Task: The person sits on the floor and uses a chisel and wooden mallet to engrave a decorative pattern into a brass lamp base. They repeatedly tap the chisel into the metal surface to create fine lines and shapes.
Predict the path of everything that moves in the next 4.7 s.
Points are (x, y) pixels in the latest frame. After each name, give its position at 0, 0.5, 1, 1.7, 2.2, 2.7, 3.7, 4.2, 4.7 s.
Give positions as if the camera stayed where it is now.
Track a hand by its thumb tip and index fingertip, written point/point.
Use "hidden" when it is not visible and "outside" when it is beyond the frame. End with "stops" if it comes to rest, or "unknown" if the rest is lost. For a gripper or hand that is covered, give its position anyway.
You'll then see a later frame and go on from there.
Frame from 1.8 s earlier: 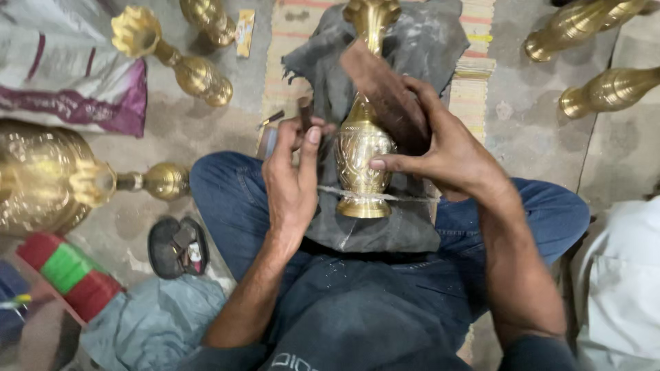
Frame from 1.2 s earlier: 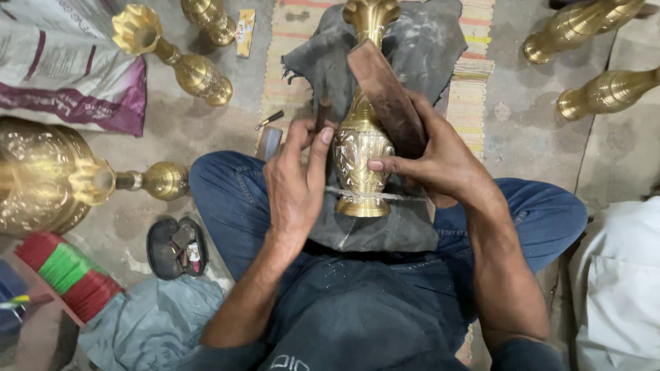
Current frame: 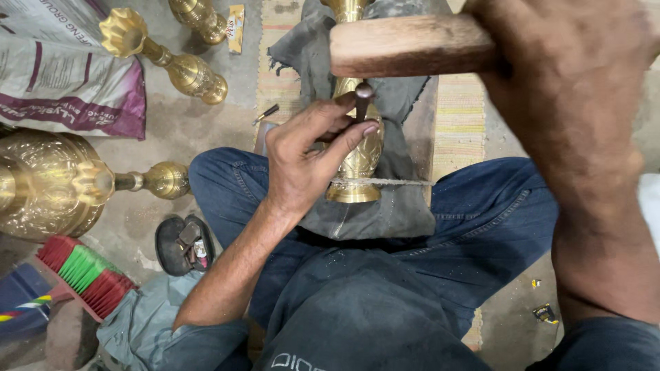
wooden block mallet: (438, 45) (506, 24) (482, 25) (431, 27) (424, 55) (543, 6) (422, 58) (421, 21) (424, 53)
right hand: (490, 52)/(494, 33) (487, 58)/(512, 31) (483, 59)/(498, 39) (487, 71)/(494, 60) (460, 58)/(484, 47) (461, 38)/(486, 23) (436, 66)/(464, 44) (448, 55)/(472, 55) (442, 61)/(466, 29)

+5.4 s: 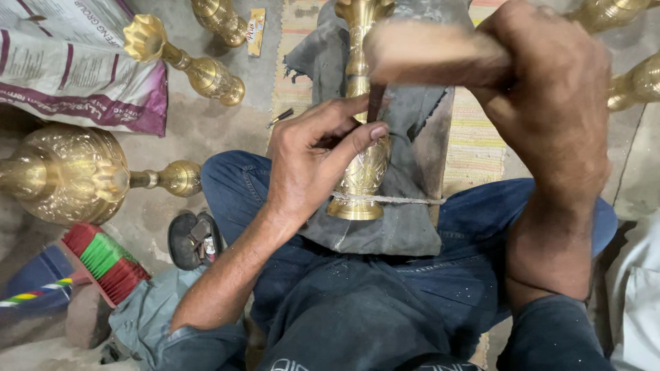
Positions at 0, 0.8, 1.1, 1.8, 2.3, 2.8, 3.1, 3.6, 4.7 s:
wooden block mallet: (449, 56) (503, 38) (444, 58) (544, 31) (441, 57) (443, 59) (449, 24) (418, 6) (423, 37)
dark metal chisel: (374, 107) (383, 110) (384, 110) (382, 112) (385, 107) (372, 108) (359, 85) (373, 82) (374, 82)
left hand: (378, 133)/(365, 106) (385, 136)/(378, 105) (385, 136)/(378, 107) (388, 135)/(380, 102) (387, 132)/(377, 103) (372, 129)/(372, 113) (369, 114)/(366, 83) (384, 108)/(377, 85) (379, 108)/(372, 83)
right hand: (471, 72)/(491, 46) (471, 65)/(491, 46) (461, 70)/(489, 43) (475, 60)/(498, 57) (485, 65)/(493, 54) (467, 71)/(495, 54) (461, 49)/(479, 31) (434, 39)/(451, 11) (441, 63)/(451, 37)

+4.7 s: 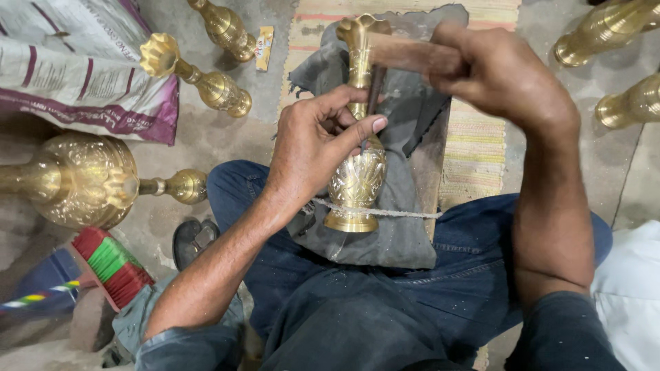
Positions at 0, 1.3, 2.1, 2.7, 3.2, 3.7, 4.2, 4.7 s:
wooden block mallet: (423, 57) (440, 35) (460, 32) (428, 39) (424, 57) (433, 42) (436, 25) (443, 28)
dark metal chisel: (373, 99) (377, 104) (378, 104) (369, 97) (374, 99) (373, 107) (380, 110) (363, 91)
left hand: (378, 124)/(372, 100) (379, 127)/(378, 99) (378, 125)/(373, 94) (374, 116)/(374, 93) (378, 125)/(375, 97) (377, 134)/(375, 104) (379, 136)/(376, 106) (370, 116)/(373, 86)
right hand: (440, 81)/(450, 57) (430, 71)/(452, 68) (431, 64)/(463, 61) (446, 63)/(464, 43) (450, 82)/(459, 56) (450, 59)/(457, 27) (446, 59)/(467, 55) (453, 61)/(469, 34)

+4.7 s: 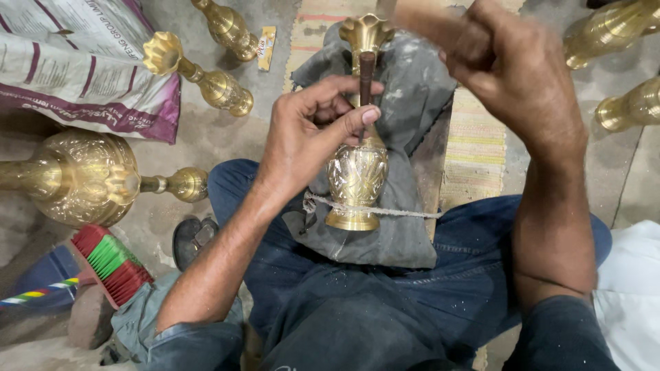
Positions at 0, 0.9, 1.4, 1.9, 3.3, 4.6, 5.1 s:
wooden block mallet: (445, 29) (476, 45) (421, 52) (446, 30) (445, 37) (458, 30) (465, 40)
dark metal chisel: (365, 91) (377, 97) (377, 99) (377, 98) (381, 98) (375, 120) (379, 117)
left hand: (372, 115)/(375, 86) (379, 120)/(387, 94) (381, 121)/(388, 94) (379, 121)/(388, 93) (385, 114)/(382, 90) (378, 147)/(368, 118) (381, 147)/(374, 112)
right hand: (455, 62)/(471, 35) (446, 55)/(461, 66) (433, 74)/(447, 48) (431, 61)/(451, 57) (432, 68)/(452, 60) (443, 68)/(458, 49) (425, 68)/(455, 52)

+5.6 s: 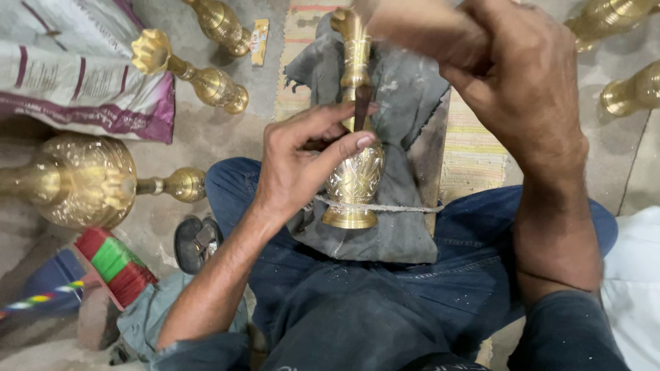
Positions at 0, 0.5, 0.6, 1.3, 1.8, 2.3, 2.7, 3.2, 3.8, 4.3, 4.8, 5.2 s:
wooden block mallet: (433, 29) (474, 30) (419, 61) (429, 34) (425, 35) (368, 93) (371, 99) (374, 104) (380, 106) (371, 102) (380, 97) (426, 39)
dark metal chisel: (360, 113) (366, 113) (365, 114) (368, 113) (296, 97) (315, 141) (314, 138) (306, 134) (311, 140) (319, 133) (322, 132) (322, 128)
left hand: (366, 140)/(355, 107) (370, 140)/(362, 104) (369, 144)/(366, 108) (370, 144)/(367, 105) (313, 116)/(312, 94) (322, 151)/(323, 141) (322, 148)/(324, 138) (315, 145)/(315, 135) (319, 152)/(319, 142) (326, 147)/(321, 141) (328, 144)/(323, 134) (337, 145)/(321, 120)
right hand: (443, 62)/(463, 27) (427, 61)/(465, 47) (438, 74)/(458, 47) (431, 76)/(456, 40) (419, 78)/(450, 46) (362, 154)/(389, 86) (366, 150)/(389, 87) (373, 162)/(385, 86) (384, 173)/(385, 86) (372, 168)/(388, 84) (380, 164)/(387, 82) (410, 104)/(444, 58)

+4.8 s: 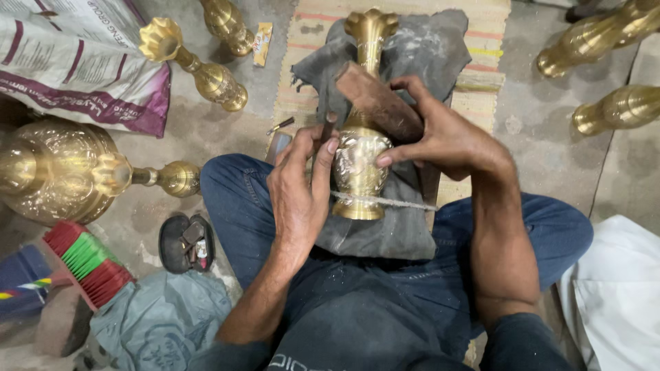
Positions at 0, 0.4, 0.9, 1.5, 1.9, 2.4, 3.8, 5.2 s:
wooden block mallet: (381, 103) (428, 51) (409, 63) (497, 50) (431, 85) (462, 57) (448, 51) (430, 66)
dark metal chisel: (327, 131) (329, 126) (366, 121) (371, 126) (370, 127) (374, 125) (375, 118) (378, 118)
left hand: (332, 143)/(327, 133) (342, 143)/(329, 118) (369, 149)/(358, 113) (376, 151)/(367, 118) (373, 148)/(364, 117) (376, 148)/(367, 117) (377, 144)/(370, 111) (377, 145)/(371, 112)
right hand: (379, 166)/(387, 89) (411, 110)/(443, 70) (440, 84)/(445, 46) (463, 77)/(490, 56) (459, 85)/(478, 69) (468, 73)/(497, 54) (445, 82)/(471, 74) (453, 84)/(474, 69)

